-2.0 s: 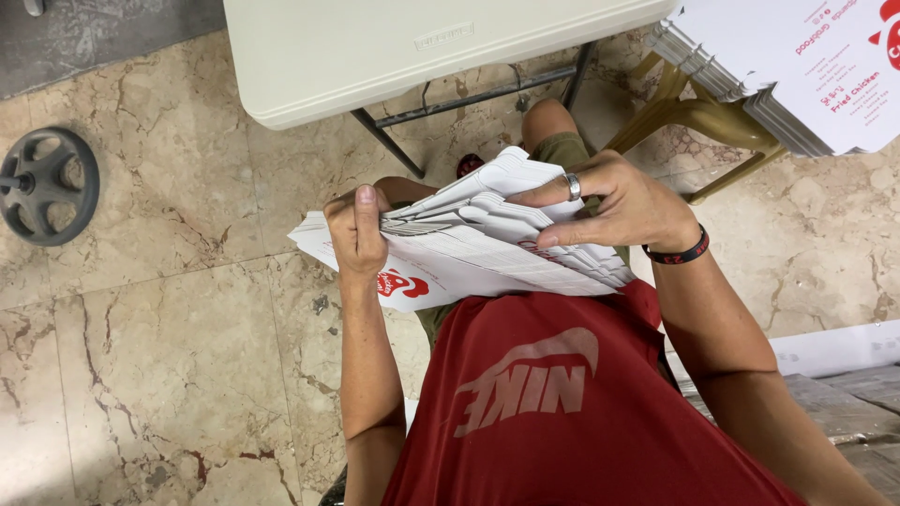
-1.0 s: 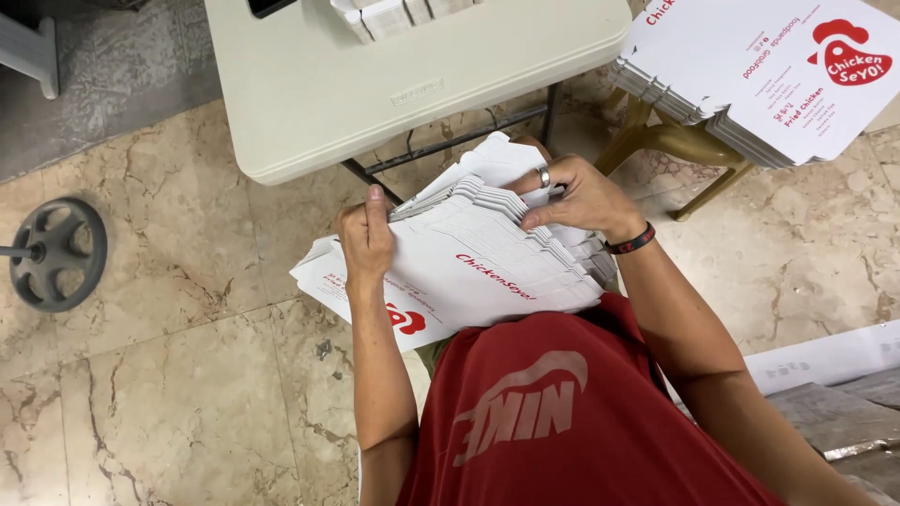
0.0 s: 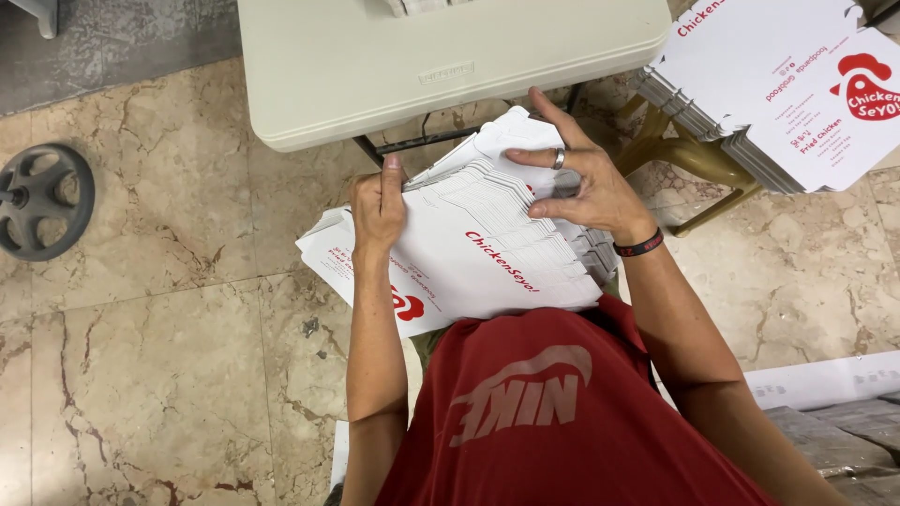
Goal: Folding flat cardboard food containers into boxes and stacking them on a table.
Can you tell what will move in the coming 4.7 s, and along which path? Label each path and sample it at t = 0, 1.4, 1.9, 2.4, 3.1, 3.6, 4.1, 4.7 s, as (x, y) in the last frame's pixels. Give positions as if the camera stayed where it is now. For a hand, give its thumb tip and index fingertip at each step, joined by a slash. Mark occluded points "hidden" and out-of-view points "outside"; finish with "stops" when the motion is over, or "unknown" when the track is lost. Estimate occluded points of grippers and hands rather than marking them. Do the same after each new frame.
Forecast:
bundle of flat white cardboard box blanks with red chicken logo: (453, 242) (455, 243) (452, 244) (454, 244) (451, 244) (451, 244) (452, 245) (488, 241)
left hand: (393, 162)/(382, 209) (397, 161)/(386, 208) (398, 163)/(388, 210) (399, 163)/(387, 208) (401, 162)/(390, 208) (401, 163)/(389, 207) (403, 163)/(390, 209) (529, 141)/(504, 149)
right hand: (528, 212)/(512, 155) (519, 210)/(505, 164) (519, 189)/(498, 169) (511, 217)/(502, 168) (508, 218)/(492, 174) (504, 222)/(495, 176) (505, 209)/(497, 175) (565, 178)/(587, 131)

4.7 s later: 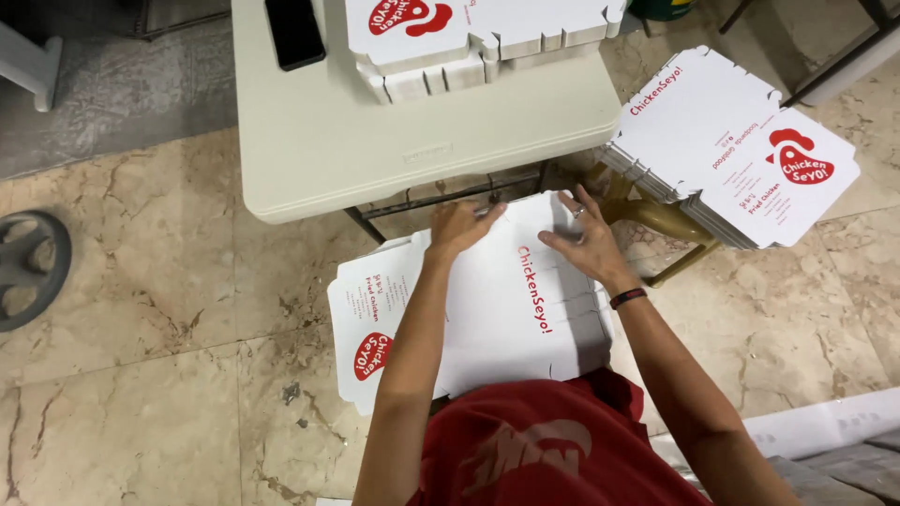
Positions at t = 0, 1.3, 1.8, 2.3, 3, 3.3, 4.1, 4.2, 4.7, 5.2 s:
bundle of flat white cardboard box blanks with red chicken logo: (471, 302) (479, 38) outside (479, 0) outside outside (486, 2) (482, 4) outside outside
left hand: (504, 209)/(482, 215) (256, 139)/(212, 108) (309, 64)/(248, 17) (329, 91)/(262, 52) (350, 102)/(271, 56) (346, 109)/(286, 71) (353, 106)/(290, 66) (353, 107)/(290, 67) outside outside
right hand: (540, 241)/(557, 200) (650, 29)/outside outside (603, 18)/outside (630, 6)/outside (625, 7)/outside (644, 20)/outside (641, 22)/outside outside outside

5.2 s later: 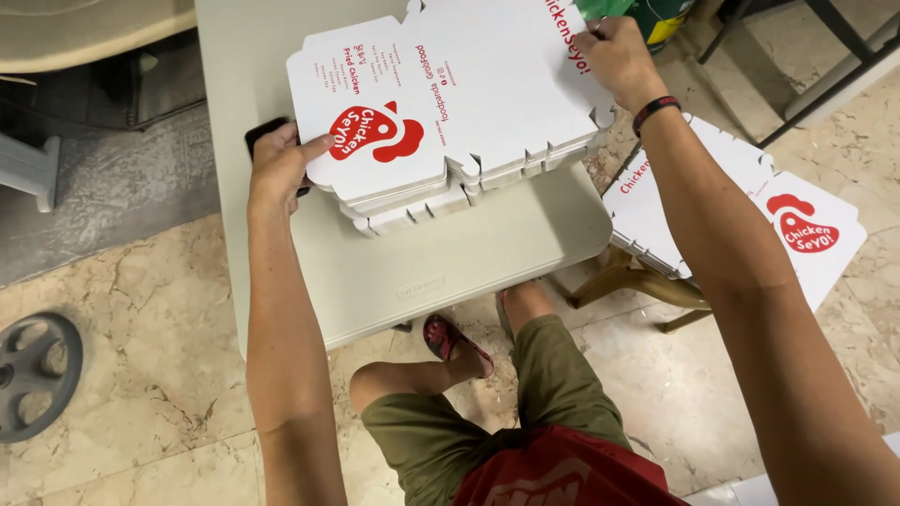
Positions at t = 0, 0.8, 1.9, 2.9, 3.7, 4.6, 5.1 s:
bundle of flat white cardboard box blanks with red chicken logo: (447, 87) (454, 100) (474, 104) (481, 107) (480, 105) (474, 112) (474, 112)
left hand: (335, 146)/(328, 131) (370, 217)/(349, 182) (592, 142)/(580, 97) (595, 126)/(622, 107) (600, 114)/(623, 93) (590, 147)/(604, 134) (599, 145)/(613, 130)
right hand: (579, 40)/(595, 56) (594, 159)/(624, 135) (616, 112)/(623, 123) (621, 111)/(629, 121) (626, 116)/(632, 106) (611, 149)/(611, 138) (616, 132)/(612, 135)

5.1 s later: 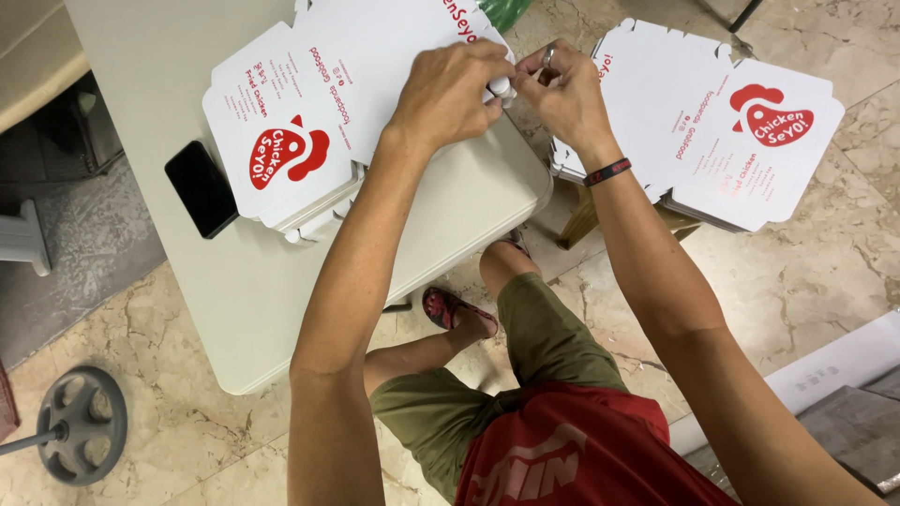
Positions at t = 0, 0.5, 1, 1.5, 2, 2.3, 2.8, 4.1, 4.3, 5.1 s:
bundle of flat white cardboard box blanks with red chicken logo: (359, 98) (360, 96) (357, 89) (358, 93) (351, 99) (347, 93) (339, 97) (355, 103) (356, 99) (351, 106)
left hand: (502, 100)/(513, 79) (487, 78)/(502, 50) (468, 54)/(484, 22) (475, 69)/(493, 37) (478, 68)/(493, 36) (470, 61)/(484, 31) (467, 54)/(479, 31) (503, 99)/(511, 84) (500, 86)/(507, 79) (293, 256)/(260, 230)
right hand: (519, 79)/(516, 84) (525, 63)/(516, 67) (505, 51)/(502, 65) (520, 82)/(516, 96) (504, 70)/(502, 72) (494, 64)/(521, 90) (491, 63)/(497, 81) (522, 80)/(510, 78) (515, 100)/(511, 85) (508, 111)/(545, 89)

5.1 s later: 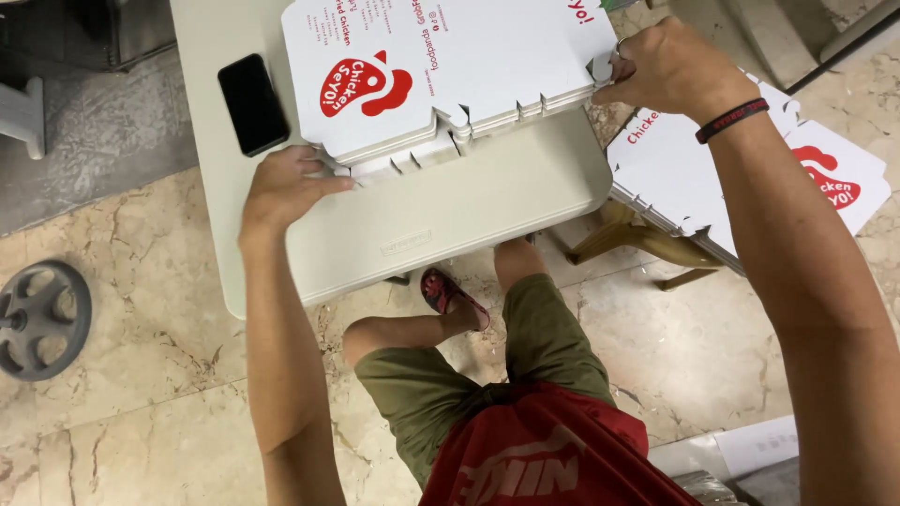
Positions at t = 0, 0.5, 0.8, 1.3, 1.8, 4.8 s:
bundle of flat white cardboard box blanks with red chicken logo: (450, 49) (449, 55) (453, 56) (457, 55) (459, 55) (418, 44)
left hand: (351, 185)/(319, 152) (350, 170)/(328, 145) (350, 174)/(332, 155) (347, 168)/(327, 147) (346, 164)/(325, 149) (252, 181)/(227, 162)
right hand: (597, 100)/(639, 87) (590, 99)/(637, 84) (595, 98)/(653, 81) (605, 93)/(651, 83) (609, 89)/(646, 73) (792, 231)/(816, 252)

